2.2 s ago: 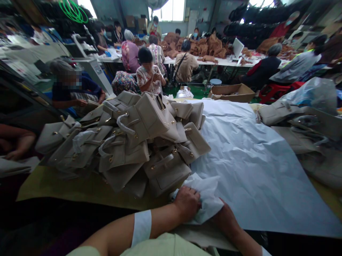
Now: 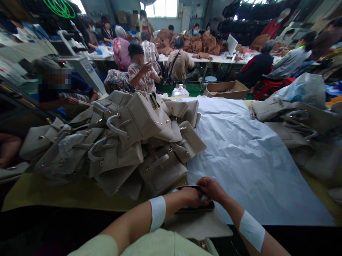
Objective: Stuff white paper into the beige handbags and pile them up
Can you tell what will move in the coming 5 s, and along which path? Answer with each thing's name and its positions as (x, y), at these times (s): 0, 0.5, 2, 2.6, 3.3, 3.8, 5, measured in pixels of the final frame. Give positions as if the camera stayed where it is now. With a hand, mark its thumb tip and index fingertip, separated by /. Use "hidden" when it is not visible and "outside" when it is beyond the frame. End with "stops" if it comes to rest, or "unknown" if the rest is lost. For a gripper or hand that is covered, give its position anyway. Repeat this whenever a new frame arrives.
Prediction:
crumpled white paper: (197, 195) (194, 197) (183, 196) hidden hidden hidden hidden
beige handbag: (199, 217) (197, 215) (189, 218) stops
left hand: (208, 206)/(202, 197) (185, 204)/(185, 202) (176, 211)/(179, 200) (176, 212)/(177, 199) (172, 196)/(180, 192) (172, 199)/(178, 193) (174, 204)/(174, 202)
right hand: (201, 188)/(197, 189) (198, 188)/(196, 187) (194, 193)/(190, 197) (203, 204)/(197, 206) (209, 197)/(200, 193) (208, 197)/(202, 191) (205, 203)/(203, 203)

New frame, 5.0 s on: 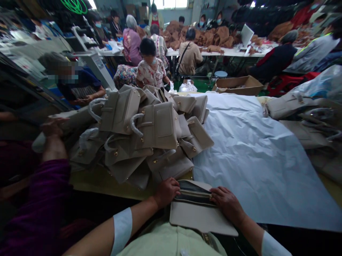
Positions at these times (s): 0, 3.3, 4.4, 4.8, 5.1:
beige handbag: (158, 127) (158, 127) (178, 179) (186, 200) (194, 206)
left hand: (180, 195)/(180, 193) (157, 148)/(158, 156) unknown

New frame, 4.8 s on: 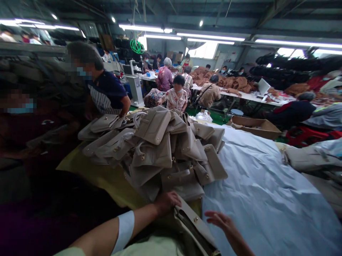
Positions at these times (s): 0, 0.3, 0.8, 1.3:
beige handbag: (193, 229) (203, 237) (207, 240) (210, 245)
left hand: (178, 206)/(181, 209) (182, 211)/(185, 213) (183, 215)/(193, 200) unknown

